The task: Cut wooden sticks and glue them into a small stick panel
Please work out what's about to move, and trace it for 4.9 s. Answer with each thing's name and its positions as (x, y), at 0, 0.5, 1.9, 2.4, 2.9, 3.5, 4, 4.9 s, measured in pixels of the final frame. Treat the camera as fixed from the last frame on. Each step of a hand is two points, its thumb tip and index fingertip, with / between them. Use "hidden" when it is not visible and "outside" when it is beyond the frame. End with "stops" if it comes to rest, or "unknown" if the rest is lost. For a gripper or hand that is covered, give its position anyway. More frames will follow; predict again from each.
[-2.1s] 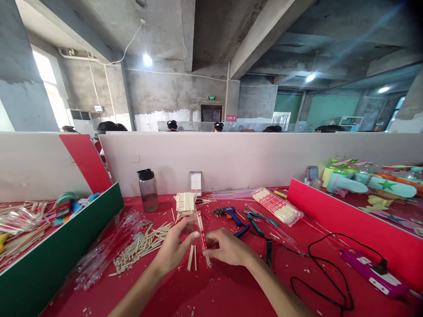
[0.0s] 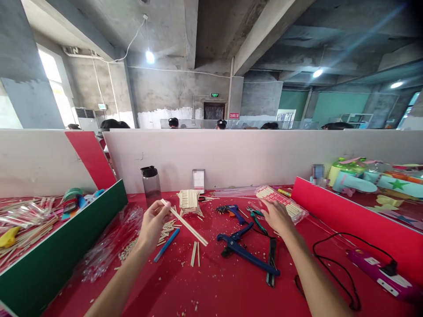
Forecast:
long wooden chopstick: (189, 225) (213, 216) (211, 215) (209, 213) (209, 211) (206, 214) (200, 215) (211, 209)
long wooden chopstick: (188, 226) (211, 217) (201, 270) stops
short wooden stick: (194, 254) (194, 254) (194, 254) (196, 249) (196, 248) (200, 233) (201, 234) (208, 232)
left hand: (172, 205)/(169, 207) (194, 220)/(190, 224) (197, 248)/(193, 245) (195, 255)/(199, 246) (197, 252)/(198, 253) (202, 230)/(198, 231) (206, 230)/(201, 233) (205, 239)/(209, 223)
right hand: (264, 208)/(260, 200) (218, 217)/(212, 217) (204, 226)/(207, 229) (205, 232)/(205, 224) (205, 230)/(204, 222) (199, 234)/(199, 227) (198, 235)/(196, 229) (206, 227)/(206, 224)

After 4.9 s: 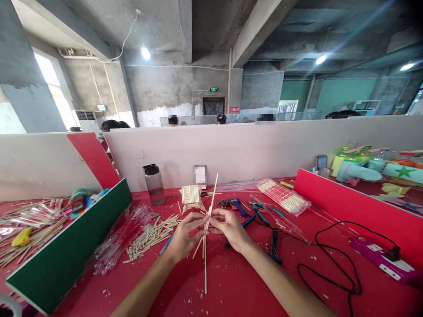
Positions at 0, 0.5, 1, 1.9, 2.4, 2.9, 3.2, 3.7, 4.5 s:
long wooden chopstick: (212, 203) (212, 202) (216, 199) (214, 204) (214, 208) (213, 208) (209, 208) (206, 207) (204, 208)
blue-handled cutter: (252, 240) (252, 240) (252, 240) (252, 240) (252, 240) (252, 240) (252, 240) (241, 234) (225, 225)
left hand: (207, 231)/(211, 217) (208, 233)/(211, 218) (209, 222)/(207, 225) (214, 233)/(210, 233) (214, 234)/(207, 238) (215, 236)/(209, 237) (211, 233)/(203, 238) (208, 231)/(198, 236) (206, 230)/(199, 235)
right hand: (208, 220)/(208, 217) (208, 221)/(207, 220) (207, 218)/(210, 218) (206, 219)/(207, 221) (205, 221)/(207, 222) (204, 222)/(206, 224) (219, 218)/(218, 210) (241, 244)/(235, 226) (220, 225)/(220, 228)

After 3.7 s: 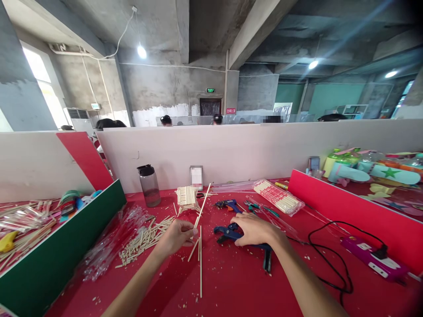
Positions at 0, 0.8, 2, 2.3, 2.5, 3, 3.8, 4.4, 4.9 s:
blue-handled cutter: (237, 236) (220, 227) (213, 228) (212, 228) (212, 229) (211, 228) (208, 227) (208, 228) (218, 220)
left hand: (203, 232)/(193, 238) (202, 231)/(195, 237) (200, 234)/(194, 239) (200, 235)/(194, 240) (200, 236)/(194, 240) (200, 233)/(193, 240) (196, 232)/(188, 239) (196, 231)/(189, 239) (188, 236)/(188, 237)
right hand: (237, 245)/(231, 227) (216, 226)/(216, 229) (211, 226)/(217, 236) (211, 227)/(215, 235) (211, 228)/(215, 235) (210, 231)/(215, 238) (209, 226)/(212, 234) (208, 226)/(213, 235) (221, 220)/(225, 230)

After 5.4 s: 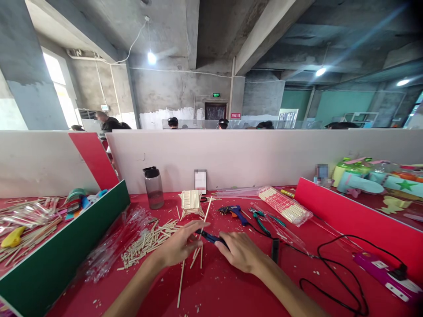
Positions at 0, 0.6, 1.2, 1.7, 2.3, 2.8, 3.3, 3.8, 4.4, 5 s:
long wooden chopstick: (206, 217) (203, 220) (207, 230) stops
long wooden chopstick: (181, 278) (181, 278) (181, 278) (181, 278) (181, 278) (181, 278) (181, 278) (181, 278) (179, 282) (189, 252)
blue-handled cutter: (219, 240) (216, 243) (224, 234) (231, 237) (243, 240) stops
left hand: (203, 240)/(210, 224) (201, 246)/(208, 228) (195, 237)/(201, 224) (195, 246)/(207, 239) (190, 242)/(193, 238) (189, 243)/(192, 243) (189, 244)/(191, 245) (202, 233)/(200, 236) (181, 249)/(188, 236) (193, 228)/(193, 218)
right hand: (218, 240)/(222, 245) (215, 242)/(221, 247) (223, 236)/(230, 239) (227, 240)/(235, 232) (214, 242)/(213, 240) (204, 250)/(201, 242) (200, 260)/(199, 250) (197, 244)/(196, 226) (204, 239)/(197, 230) (199, 237)/(200, 234)

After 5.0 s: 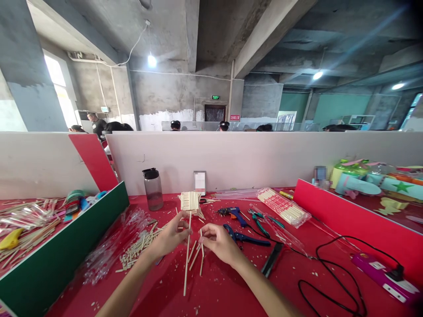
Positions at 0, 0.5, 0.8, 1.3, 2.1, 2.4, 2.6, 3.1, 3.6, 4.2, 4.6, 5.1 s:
long wooden chopstick: (188, 254) (193, 240) (192, 235) (212, 211) (214, 210) (214, 211) (217, 209) (213, 209) (213, 213) stops
left hand: (192, 230)/(193, 219) (190, 220)/(186, 203) (189, 218)/(183, 200) (205, 242)/(209, 222) (204, 239)/(210, 230) (204, 239)/(211, 231) (206, 238)/(211, 228) (210, 236)/(207, 239) (208, 239)/(203, 243) (209, 239)/(203, 246) stops
right hand: (198, 238)/(199, 236) (192, 254)/(192, 249) (191, 252)/(195, 251) (206, 224)/(208, 224) (208, 223)/(209, 223) (209, 223)/(209, 223) (209, 222)/(210, 223) (204, 227)/(204, 227) stops

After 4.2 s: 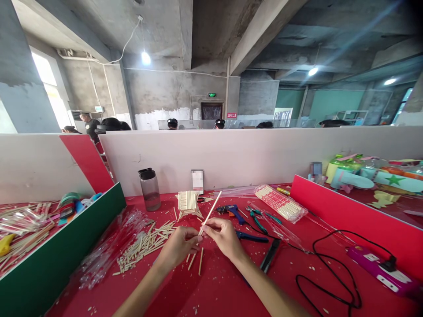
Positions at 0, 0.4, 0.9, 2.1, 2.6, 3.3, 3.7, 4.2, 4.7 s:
long wooden chopstick: (210, 213) (212, 214) (211, 215) (211, 217) (204, 213) (200, 211) (200, 211) (200, 211) (204, 215)
blue-handled cutter: (241, 240) (241, 240) (241, 240) (241, 240) (237, 245) (233, 230) (224, 228) (222, 231) (219, 232)
left hand: (207, 238)/(202, 245) (207, 238)/(203, 244) (206, 241)/(201, 247) (205, 242)/(200, 249) (202, 240)/(196, 245) (199, 236)/(193, 242) (200, 237)/(195, 243) (201, 239)/(197, 243) (204, 245)/(199, 247)
right hand: (203, 226)/(201, 228) (205, 225)/(202, 229) (203, 226)/(201, 229) (203, 229)/(202, 233) (220, 234)/(225, 220) (230, 231)/(228, 225) (226, 229)/(222, 225) (220, 233)/(220, 232) (217, 237)/(219, 239)

